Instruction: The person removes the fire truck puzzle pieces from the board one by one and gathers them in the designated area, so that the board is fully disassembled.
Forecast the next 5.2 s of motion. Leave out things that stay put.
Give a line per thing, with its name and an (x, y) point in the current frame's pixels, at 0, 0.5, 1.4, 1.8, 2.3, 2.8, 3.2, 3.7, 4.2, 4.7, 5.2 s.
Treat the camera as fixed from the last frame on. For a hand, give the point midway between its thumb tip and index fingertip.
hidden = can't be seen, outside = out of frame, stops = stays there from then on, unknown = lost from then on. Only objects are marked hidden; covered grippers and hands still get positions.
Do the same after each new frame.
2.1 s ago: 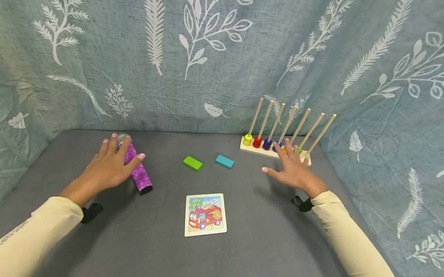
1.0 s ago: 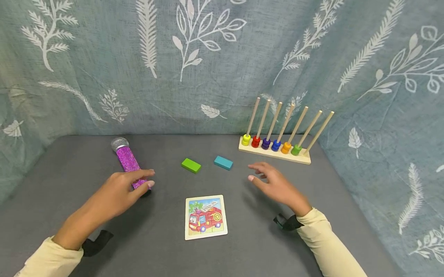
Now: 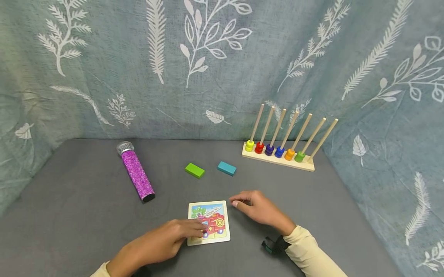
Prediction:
corner puzzle piece with green tree and sky: (196, 210) (196, 210) (196, 210) (196, 210) (196, 210) (196, 210) (196, 209) (197, 208) (198, 207) (203, 205) (219, 194)
left hand: (189, 232) (195, 237) stops
right hand: (222, 199) (214, 201) (209, 194) (203, 197) (192, 201) (190, 203) (189, 202) (189, 202) (192, 202) (196, 199) (210, 189)

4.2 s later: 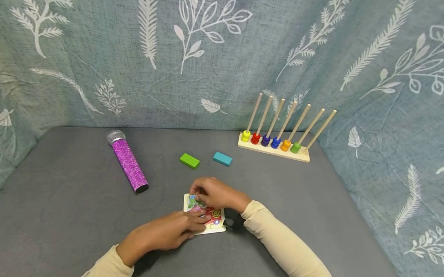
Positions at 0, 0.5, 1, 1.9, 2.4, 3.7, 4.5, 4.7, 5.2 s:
corner puzzle piece with green tree and sky: (194, 199) (199, 198) (215, 187) (240, 174) (243, 170) hidden hidden hidden (243, 172)
right hand: (187, 194) (191, 191) (206, 181) (230, 169) (233, 166) (222, 167) (211, 178) (209, 181) (199, 194)

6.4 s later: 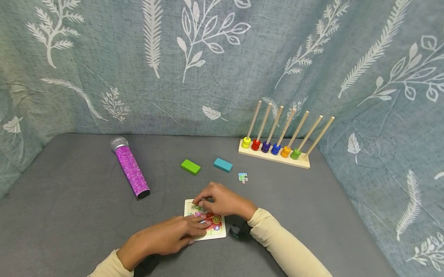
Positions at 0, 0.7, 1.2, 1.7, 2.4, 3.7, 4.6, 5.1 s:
edge puzzle piece with green tab and sky: (199, 206) (201, 206) (203, 204) (204, 201) (210, 196) (245, 182) (257, 177) (256, 176)
right hand: (190, 202) (191, 200) (196, 201) (197, 198) (203, 192) (236, 177) (247, 173) (246, 172)

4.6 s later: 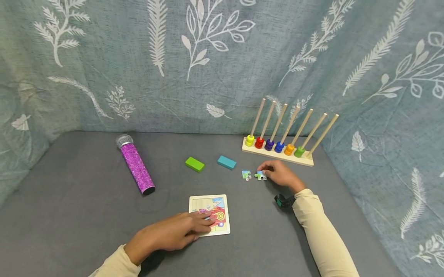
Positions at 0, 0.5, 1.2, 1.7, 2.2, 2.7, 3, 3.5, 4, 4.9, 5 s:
right hand: (251, 171) (250, 170) (250, 171) (251, 167) (239, 175) (228, 182) (221, 187) (210, 197) (206, 199) stops

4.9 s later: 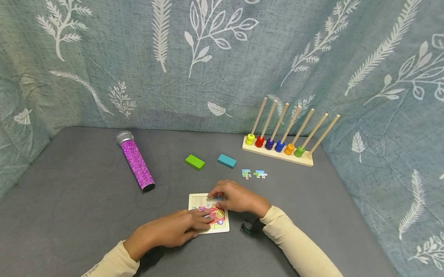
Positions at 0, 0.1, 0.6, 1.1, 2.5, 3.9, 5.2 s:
corner puzzle piece with ladder, sky and red tab: (216, 202) (216, 202) (217, 201) (216, 202) (239, 182) (270, 173) (272, 175)
right hand: (204, 200) (204, 199) (205, 201) (204, 199) (228, 175) (259, 166) (261, 170)

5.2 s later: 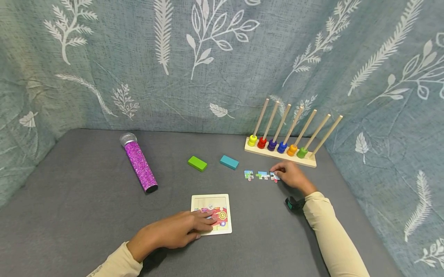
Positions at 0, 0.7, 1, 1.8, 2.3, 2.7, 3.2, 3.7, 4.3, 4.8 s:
left hand: (199, 229) (199, 228) (200, 228) (200, 231) (194, 210) (189, 207) stops
right hand: (263, 171) (264, 171) (263, 171) (247, 174) (235, 182) (227, 188) (214, 197) (201, 204) (195, 205) (194, 207)

